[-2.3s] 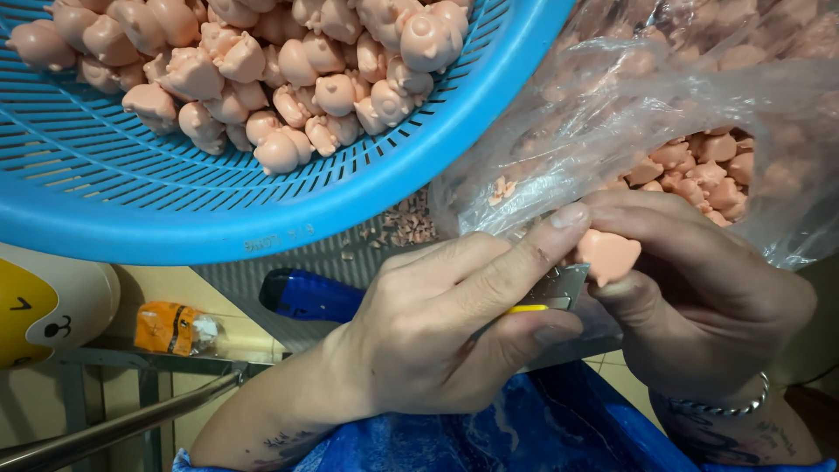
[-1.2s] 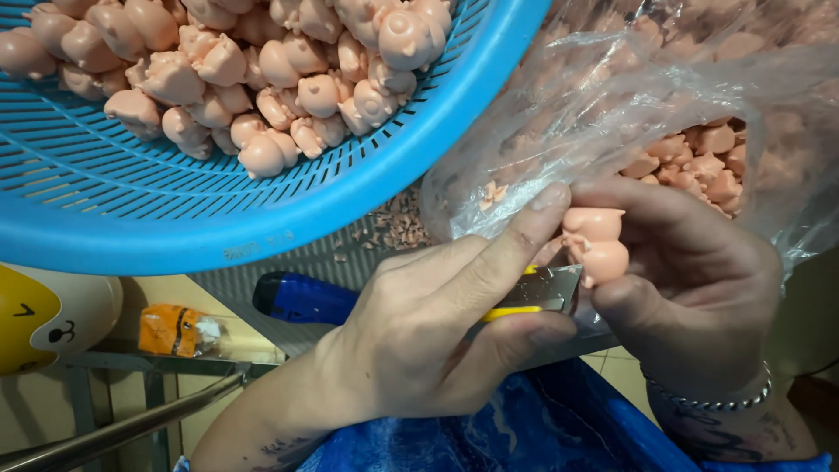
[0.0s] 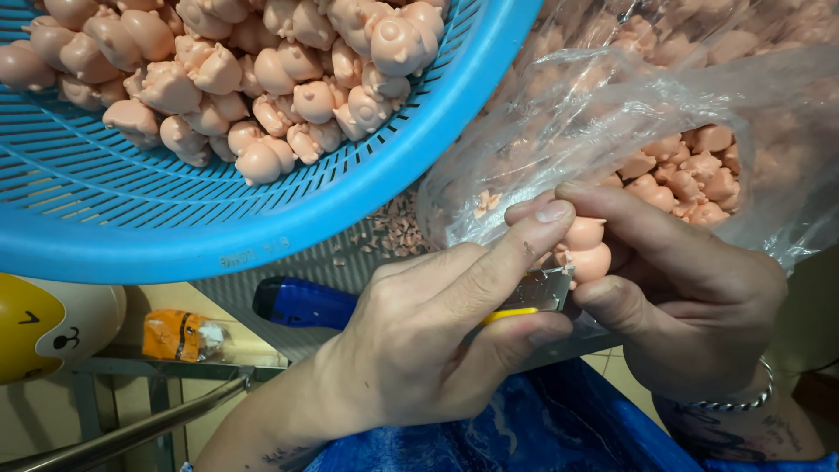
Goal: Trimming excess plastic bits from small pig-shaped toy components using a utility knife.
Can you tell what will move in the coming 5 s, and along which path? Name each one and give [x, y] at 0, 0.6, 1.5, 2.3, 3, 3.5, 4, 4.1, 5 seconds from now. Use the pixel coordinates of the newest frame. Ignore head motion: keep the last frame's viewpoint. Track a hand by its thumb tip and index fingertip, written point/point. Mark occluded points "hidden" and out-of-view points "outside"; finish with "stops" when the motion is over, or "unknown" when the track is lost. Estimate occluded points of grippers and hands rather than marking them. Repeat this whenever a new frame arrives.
yellow utility knife: [518, 299] [518, 298] [500, 301] [460, 308] [521, 325] [497, 310] [478, 298] [480, 298] [489, 297]
pink plastic pig toy: hidden hidden hidden hidden hidden [572, 242] [567, 266] [569, 267] [577, 267]
left hand: [558, 327]/[552, 220] [553, 327]/[558, 217] [543, 336]/[543, 208] [512, 340]/[502, 267] [576, 360]/[568, 271] [529, 340]/[523, 255] [538, 327]/[530, 260] [538, 324]/[532, 261] [554, 320]/[548, 259]
right hand: [575, 300]/[576, 199] [583, 299]/[579, 193] [589, 281]/[574, 180] [614, 212]/[559, 176] [580, 225]/[561, 166] [572, 275]/[575, 200] [558, 306]/[568, 240] [559, 303]/[567, 239] [562, 291]/[570, 237]

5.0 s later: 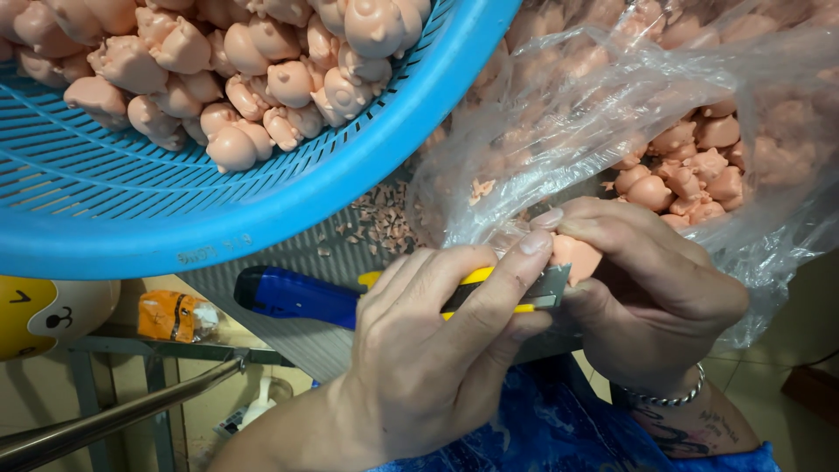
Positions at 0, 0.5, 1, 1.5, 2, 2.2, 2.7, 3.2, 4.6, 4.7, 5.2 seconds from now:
yellow utility knife: [478, 290] [503, 294] [487, 283] [484, 282] [483, 282] [499, 299] [473, 328] [477, 315] [502, 284] [503, 284] [520, 299]
pink plastic pig toy: [574, 258] [577, 244] [581, 249] [572, 255] [568, 261] [579, 259] [444, 195] [282, 119] stops
left hand: [547, 315]/[542, 250] [553, 321]/[533, 224] [553, 319]/[549, 229] [541, 315]/[545, 231] [531, 322]/[547, 237] [527, 329]/[529, 216] [505, 360]/[493, 251] [546, 360]/[565, 247] [563, 322]/[574, 250] [571, 320]/[574, 252] [571, 339]/[574, 244]
right hand: [557, 283]/[567, 226] [602, 269]/[595, 204] [620, 260]/[581, 204] [607, 263]/[579, 211] [596, 264]/[573, 215] [611, 264]/[566, 206] [613, 232]/[582, 194] [572, 280]/[538, 219] [601, 299]/[599, 220] [602, 305]/[594, 228] [658, 241]/[608, 198]

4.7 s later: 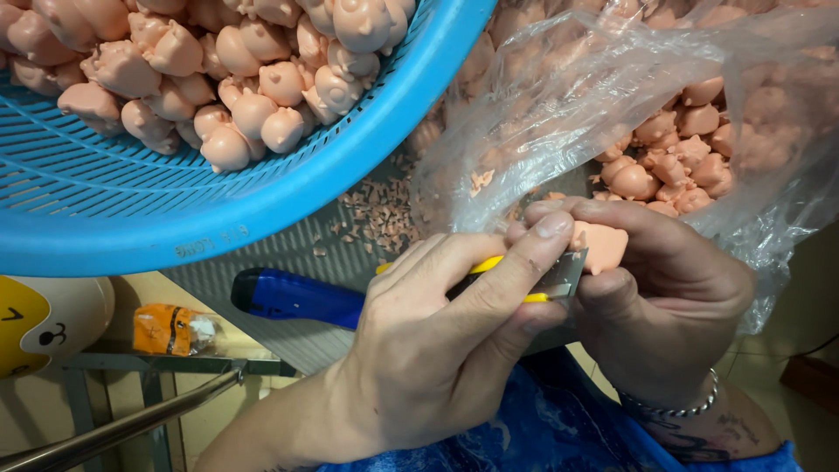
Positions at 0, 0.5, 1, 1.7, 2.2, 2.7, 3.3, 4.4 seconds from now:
yellow utility knife: [492, 275] [509, 289] [497, 280] [498, 287] [495, 285] [490, 283] [499, 285] [500, 306]
pink plastic pig toy: [598, 246] [591, 236] [590, 250] [580, 250] [576, 248] [577, 251] [572, 249] [235, 146]
left hand: [560, 309]/[559, 241] [560, 327]/[559, 233] [545, 316]/[555, 222] [535, 319]/[547, 220] [534, 324]/[539, 225] [534, 318]/[551, 223] [525, 312]/[535, 217] [540, 341]/[543, 235]
right hand: [591, 294]/[581, 220] [643, 229]/[593, 190] [648, 241]/[590, 208] [637, 247]/[590, 213] [634, 239]/[586, 207] [628, 259]/[587, 217] [620, 235]/[569, 206] [554, 248]/[568, 218]

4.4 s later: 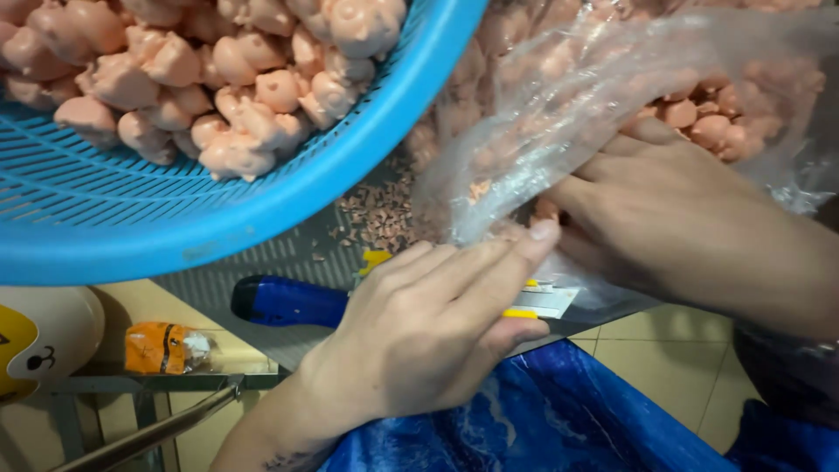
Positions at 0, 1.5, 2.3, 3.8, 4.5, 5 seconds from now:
yellow utility knife: [505, 295] [489, 279] [490, 272] [499, 278] [487, 297] [513, 321]
pink plastic pig toy: hidden [594, 259] [585, 241] [576, 252] [610, 190] [191, 149]
left hand: [544, 326]/[544, 226] [554, 309]/[562, 238] [550, 306]/[549, 223] [536, 314]/[550, 227] [527, 334]/[517, 212] [550, 346]/[557, 243]
right hand: [554, 243]/[566, 213] [575, 301]/[579, 226] [647, 232]/[576, 201] [629, 247]/[570, 216] [671, 175]/[621, 132] [641, 193]/[604, 177]

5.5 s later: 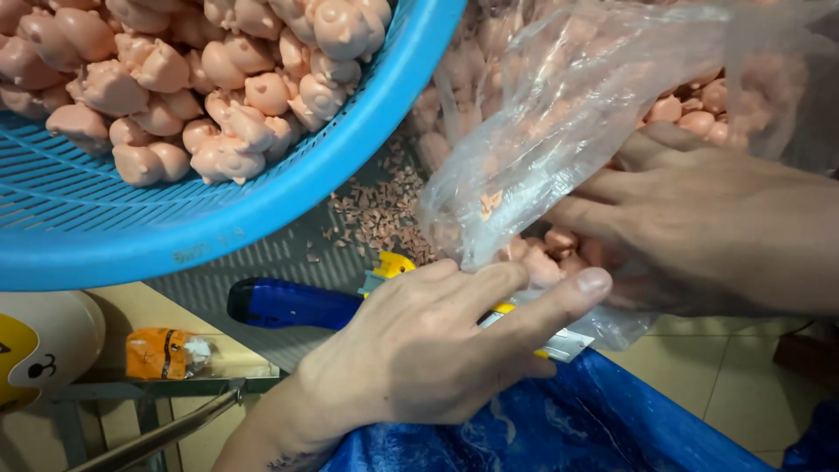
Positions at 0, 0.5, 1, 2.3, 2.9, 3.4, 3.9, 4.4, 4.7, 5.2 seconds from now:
yellow utility knife: [496, 319] [507, 322] [511, 318] [467, 287] [471, 269] [461, 263] [447, 260] [445, 264] [444, 257] [455, 266]
pink plastic pig toy: hidden hidden hidden [563, 214] [555, 218] [527, 209] [533, 225] [534, 226] [535, 224] [535, 216]
clear plastic bag of pig toys: [613, 125] [619, 133] [620, 131] [593, 128] stops
left hand: [548, 355]/[588, 276] [555, 363]/[598, 290] [554, 359]/[587, 275] [511, 311]/[473, 217] [510, 292]/[484, 217] [500, 283]/[487, 207] [499, 284]/[497, 213] [506, 286]/[500, 217] [499, 278]/[491, 212] [503, 289]/[496, 201]
right hand: [620, 295]/[556, 219] [566, 296]/[571, 278] [540, 303]/[535, 279] [583, 238]/[556, 176] [533, 270]/[544, 192] [534, 254]/[548, 164] [526, 269]/[545, 195] [526, 267]/[541, 198] [539, 261]/[544, 196] [547, 277]/[548, 177]

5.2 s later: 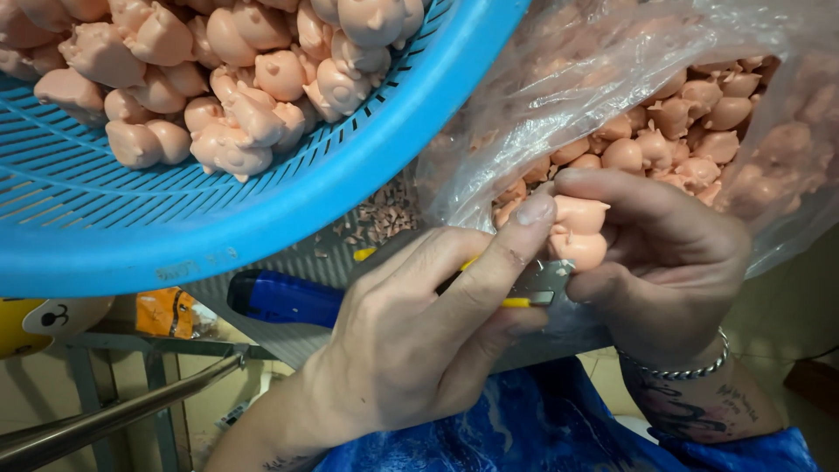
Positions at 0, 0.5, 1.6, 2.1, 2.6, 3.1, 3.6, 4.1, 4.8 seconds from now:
pink plastic pig toy: [578, 232] [574, 236] [568, 238] [570, 229] [401, 179] [177, 112] stops
pink plastic pig toy: hidden hidden hidden hidden hidden hidden [612, 209] [576, 239] [574, 235]
left hand: [535, 310]/[540, 214] [539, 306]/[537, 214] [526, 306]/[537, 212] [522, 317]/[524, 205] [523, 307]/[523, 214] [529, 310]/[529, 228] [530, 319]/[528, 224] [535, 322]/[544, 232] [532, 312]/[534, 224]
right hand: [576, 293]/[585, 183] [579, 289]/[577, 189] [569, 275]/[569, 191] [578, 269]/[567, 176] [579, 141]/[550, 124] [591, 247]/[579, 192] [622, 237]/[591, 173] [568, 278]/[573, 203] [577, 270]/[581, 194]

